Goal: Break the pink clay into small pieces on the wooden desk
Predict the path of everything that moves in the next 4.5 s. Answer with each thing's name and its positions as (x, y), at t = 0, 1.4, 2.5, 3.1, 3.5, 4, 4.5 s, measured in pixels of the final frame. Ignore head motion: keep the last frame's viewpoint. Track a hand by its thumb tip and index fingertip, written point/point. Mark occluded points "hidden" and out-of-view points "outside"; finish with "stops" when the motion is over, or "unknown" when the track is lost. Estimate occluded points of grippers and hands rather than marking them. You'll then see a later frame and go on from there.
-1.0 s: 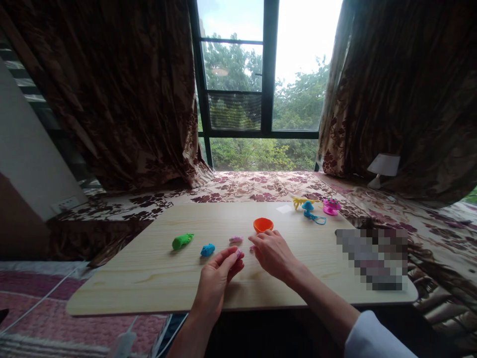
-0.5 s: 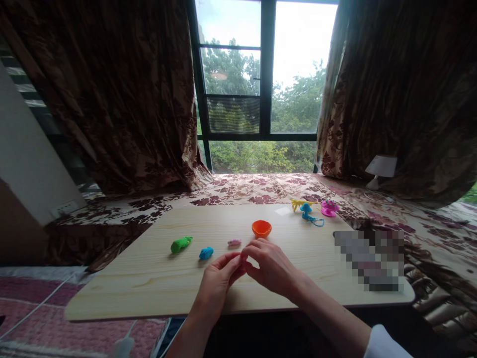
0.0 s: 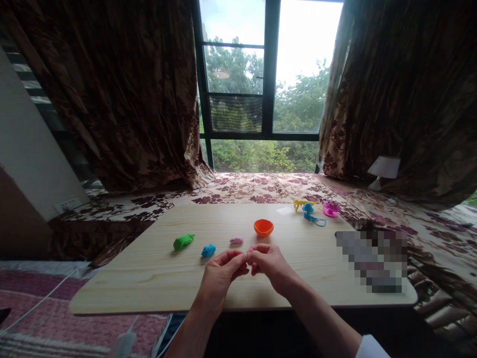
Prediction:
pink clay lump: (236, 242) (252, 242) hidden hidden hidden hidden hidden
left hand: (246, 255)/(246, 255) (254, 245)/(256, 243) (217, 260)/(218, 256) stops
right hand: (247, 256)/(245, 261) (281, 252)/(272, 245) (298, 259)/(298, 247) (290, 253)/(294, 242) (292, 292)/(292, 266) (289, 271)/(287, 253) (288, 243)/(289, 232)

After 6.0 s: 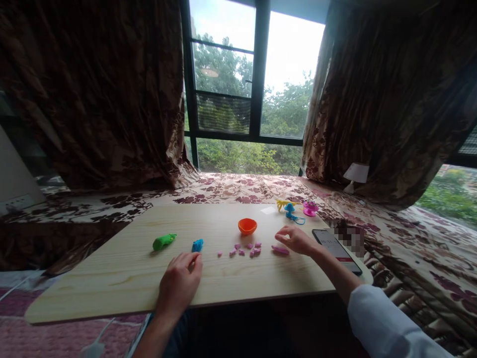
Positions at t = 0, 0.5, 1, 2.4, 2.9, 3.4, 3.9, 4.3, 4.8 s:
right hand: (276, 238)/(277, 240) (286, 248)/(283, 242) (267, 256)/(270, 240) (267, 246)/(271, 233) (265, 268)/(267, 248) (265, 243)/(269, 231) (266, 231)/(271, 223) unknown

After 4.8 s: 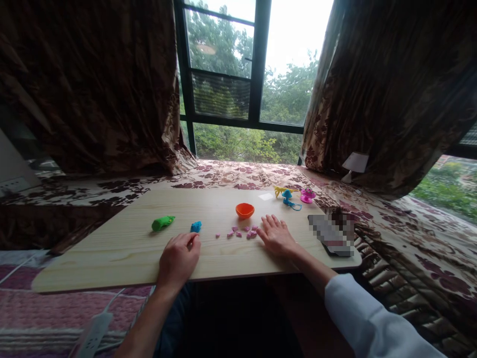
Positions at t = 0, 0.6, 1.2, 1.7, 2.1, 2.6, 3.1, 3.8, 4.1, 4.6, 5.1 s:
pink clay lump: hidden hidden hidden hidden (283, 236) (275, 242) (277, 247) (251, 256) (250, 254) (248, 250) (246, 247)
left hand: (198, 239)/(200, 237) (199, 239)/(200, 237) (198, 239)/(199, 237) (198, 240)/(201, 238) (202, 237)/(205, 230) (263, 250)/(269, 234) (265, 249)/(269, 254) (252, 256)/(258, 262) (255, 249)/(257, 265) (252, 248)/(252, 258) (249, 246)/(247, 243)
right hand: (259, 231)/(263, 218) (260, 223)/(265, 213) (262, 220)/(267, 210) (260, 234)/(262, 221) (280, 215)/(278, 211) (279, 241)/(278, 245) (292, 247)/(286, 249) (258, 264)/(249, 265) (257, 250)/(254, 255) (267, 230)/(264, 230) (275, 230)/(268, 222)

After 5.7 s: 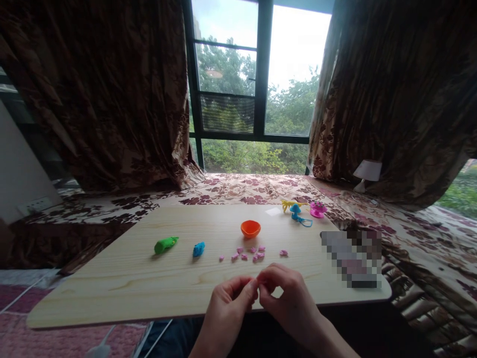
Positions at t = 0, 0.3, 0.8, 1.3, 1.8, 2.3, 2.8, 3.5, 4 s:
pink clay lump: (258, 282) (258, 281) (258, 280) (256, 279) (254, 279) (257, 284) (250, 277) (255, 285) (236, 271)
left hand: (258, 281)/(264, 287) (258, 284)/(258, 282) (258, 279)/(261, 279) (255, 281)/(257, 286) (252, 279)/(254, 276) (259, 283)/(259, 287) (248, 275)/(255, 270) (249, 280)/(249, 281) (236, 275)/(238, 266)
right hand: (262, 287)/(258, 292) (279, 261)/(275, 260) (269, 285)/(257, 277) (268, 266)/(265, 265) (270, 273)/(262, 263) (261, 285)/(261, 289) (290, 265)/(283, 260) (257, 278)/(257, 284) (254, 264)/(246, 272)

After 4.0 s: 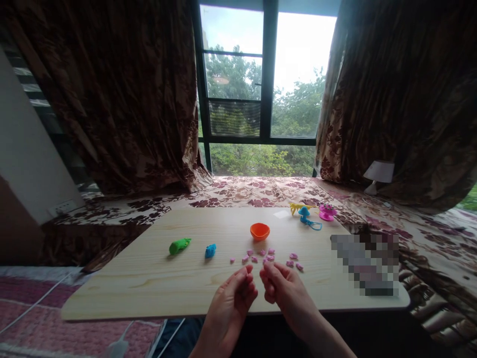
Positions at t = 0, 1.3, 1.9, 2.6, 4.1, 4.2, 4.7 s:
pink clay lump: (248, 272) hidden (255, 282) (267, 282) hidden hidden hidden
right hand: (267, 265)/(258, 273) (213, 328)/(213, 282) (261, 279)/(249, 269) (289, 262)/(286, 258) (320, 311)/(325, 278) (320, 319)/(324, 283) (312, 287)/(309, 267)

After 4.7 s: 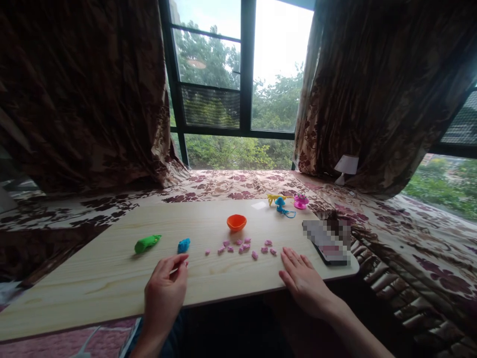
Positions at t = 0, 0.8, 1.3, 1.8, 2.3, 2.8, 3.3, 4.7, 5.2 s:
small pink clay piece: hidden hidden hidden hidden hidden (298, 262) (266, 228) (257, 233) (257, 233)
left hand: (187, 265)/(188, 259) (187, 265)/(187, 259) (186, 265)/(187, 260) (187, 265)/(189, 259) (188, 265)/(189, 258) (190, 259)/(186, 253) (225, 257)/(225, 250) (191, 277)/(182, 263) (193, 259)/(188, 249)
right hand: (281, 270)/(280, 253) (284, 263)/(288, 246) (282, 275)/(289, 251) (282, 285)/(288, 258) (281, 290)/(288, 261) (303, 256)/(296, 241) (268, 227)/(266, 230) (288, 277)/(282, 260) (286, 276)/(281, 260)

